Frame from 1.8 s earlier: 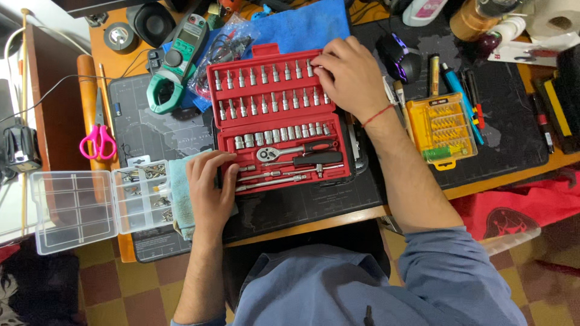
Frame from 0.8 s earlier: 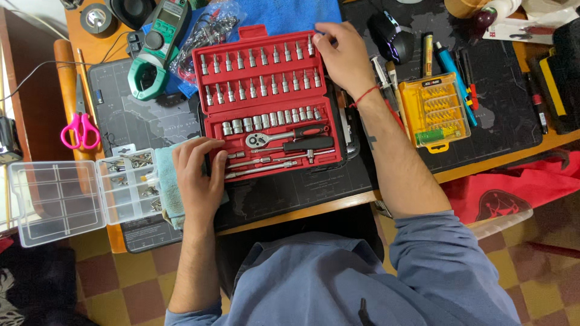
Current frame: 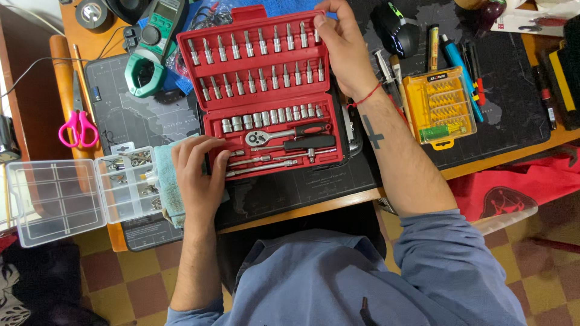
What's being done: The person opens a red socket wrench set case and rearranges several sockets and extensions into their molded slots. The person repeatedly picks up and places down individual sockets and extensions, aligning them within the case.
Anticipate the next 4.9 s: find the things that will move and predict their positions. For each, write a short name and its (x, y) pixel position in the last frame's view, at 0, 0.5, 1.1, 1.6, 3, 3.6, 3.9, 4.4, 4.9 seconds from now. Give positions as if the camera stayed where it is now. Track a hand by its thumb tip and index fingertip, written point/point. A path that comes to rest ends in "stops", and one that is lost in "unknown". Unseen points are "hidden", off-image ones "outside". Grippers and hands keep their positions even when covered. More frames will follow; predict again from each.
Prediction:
black-handled socket driver: (300, 144) (300, 144) (300, 144) (300, 144) (300, 144) (300, 144) (300, 144) (294, 144) (326, 85)
left hand: (226, 150)/(222, 142) (226, 149)/(221, 143) (222, 149)/(220, 143) (214, 152)/(219, 143) stops
right hand: (320, 18)/(317, 15) (330, 15)/(312, 15) (326, 24)/(318, 10) (320, 31)/(316, 18) (317, 109)/(320, 107) (319, 113)/(321, 110) (320, 108)/(323, 109) (293, 151)/(301, 139) (327, 88)/(331, 84)

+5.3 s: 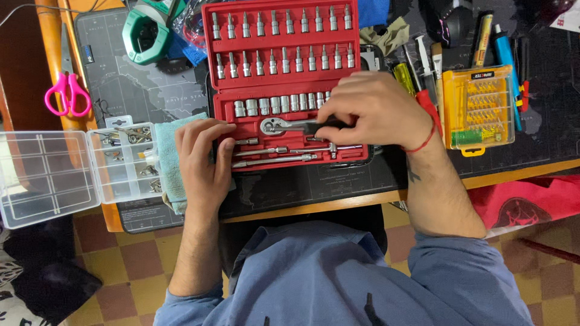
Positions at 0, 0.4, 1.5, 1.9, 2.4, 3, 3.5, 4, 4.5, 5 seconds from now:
black-handled socket driver: (319, 128) (311, 139) (323, 139) stops
ratchet wrench: (295, 125) (295, 125) (310, 113) (339, 86) (304, 124) stops
left hand: (230, 137)/(232, 125) (233, 137)/(234, 124) (233, 138)/(235, 125) (230, 138)/(233, 127) (233, 138)/(235, 125) (227, 141)/(231, 128) (221, 143)/(230, 129) (212, 141)/(226, 130) stops
right hand: (317, 124)/(325, 121) (316, 136)/(327, 133) (325, 120)/(330, 113) (344, 86)/(346, 79) (314, 124)/(323, 123) (372, 33)/(370, 43) (411, 10)/(383, 38) (383, 31)/(367, 60) (392, 28)/(376, 56) (361, 45)/(354, 57)

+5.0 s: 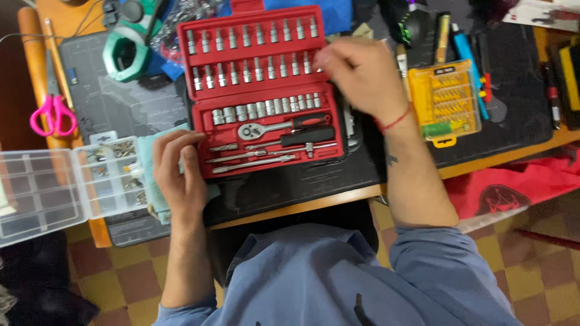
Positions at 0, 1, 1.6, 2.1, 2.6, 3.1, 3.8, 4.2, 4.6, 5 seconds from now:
small chrome socket: (316, 100) (316, 100) (316, 100) (316, 100) (318, 100) (317, 101) (327, 91) (336, 92) (338, 77) (335, 80)
left hand: (188, 147)/(202, 137) (180, 155)/(199, 146) (185, 157)/(205, 149) stops
right hand: (323, 50)/(319, 61) (291, 179)/(297, 176) (350, 64)/(339, 64) (323, 95)/(331, 88) (321, 105)/(322, 96) (322, 99)/(319, 102) (330, 95)/(322, 71) (337, 90)/(325, 88) (337, 79)/(341, 70) (340, 79)/(338, 69)

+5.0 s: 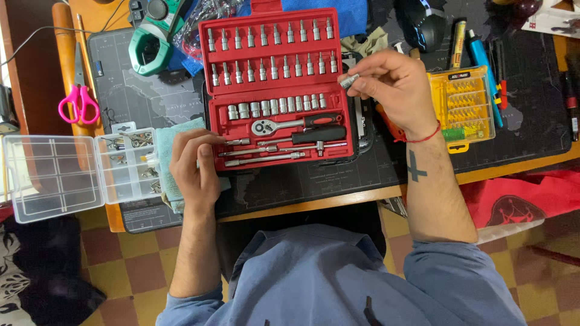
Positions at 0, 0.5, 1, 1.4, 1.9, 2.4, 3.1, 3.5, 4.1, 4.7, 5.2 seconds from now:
small chrome socket: (349, 81) (346, 92) (345, 96) (343, 94) (346, 83) (341, 93) (340, 95) (342, 85) (298, 183) (295, 178) (295, 178)
left hand: (204, 145)/(222, 141) (202, 145)/(222, 140) (203, 146)/(222, 140) (203, 145)/(221, 140) (201, 146)/(220, 141) (201, 147)/(219, 142) (203, 146)/(221, 141) (201, 147)/(219, 140) (190, 155)/(204, 143) (188, 132)/(196, 123) (203, 78)/(205, 73)
right hand: (353, 80)/(352, 70) (350, 91)/(350, 83) (348, 97)/(347, 85) (346, 98)/(346, 85) (350, 82)/(350, 74) (337, 96)/(339, 87) (334, 98)/(340, 93) (335, 92)/(333, 82) (301, 188)/(296, 185) (338, 136)/(334, 134) (334, 55)/(341, 59)

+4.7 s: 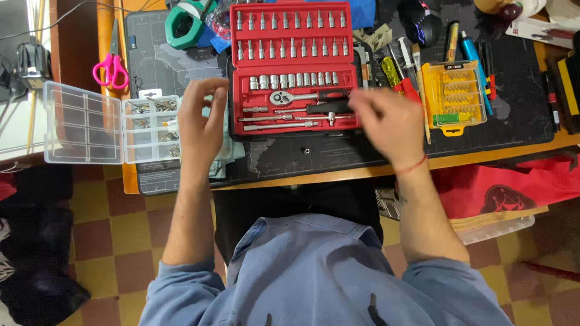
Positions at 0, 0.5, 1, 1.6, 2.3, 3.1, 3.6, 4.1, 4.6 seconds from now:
left hand: (218, 88)/(226, 81) (231, 51)/(231, 50) (229, 53)/(232, 47) (230, 57)/(232, 47) (237, 55)/(232, 45) (236, 56)/(235, 32) (232, 57)/(231, 34) (233, 53)/(234, 33) (218, 64)/(210, 50)
right hand: (349, 108)/(346, 104) (347, 42)/(351, 49) (351, 41)/(353, 43) (356, 39)/(358, 37) (357, 40)/(361, 36) (356, 34)/(369, 18) (285, 50)/outside (324, 39)/outside (354, 33)/(357, 17)

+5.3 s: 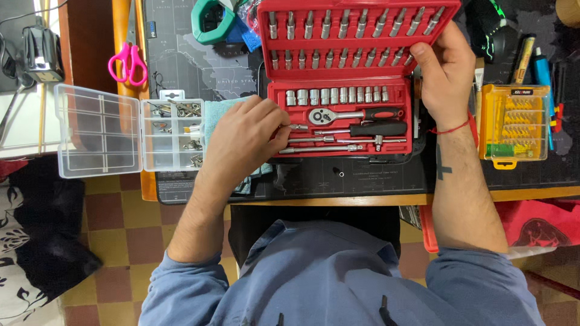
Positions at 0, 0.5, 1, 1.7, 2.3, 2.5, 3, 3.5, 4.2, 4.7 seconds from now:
black-handled socket driver: (367, 129) (367, 129) (367, 129) (367, 129) (367, 129) (367, 129) (367, 129) (367, 129) (367, 129) (373, 111)
left hand: (289, 124)/(281, 124) (287, 124)/(285, 124) (315, 136)/(312, 135) (362, 136)/(358, 129) (358, 122)/(345, 114) (359, 120)/(348, 113) (346, 93)/(343, 106) (318, 113)/(312, 115) (358, 136)/(349, 126) (351, 115)/(350, 114)
right hand: (417, 42)/(417, 22) (417, 41)/(421, 19) (419, 46)/(421, 20) (422, 49)/(419, 28) stops

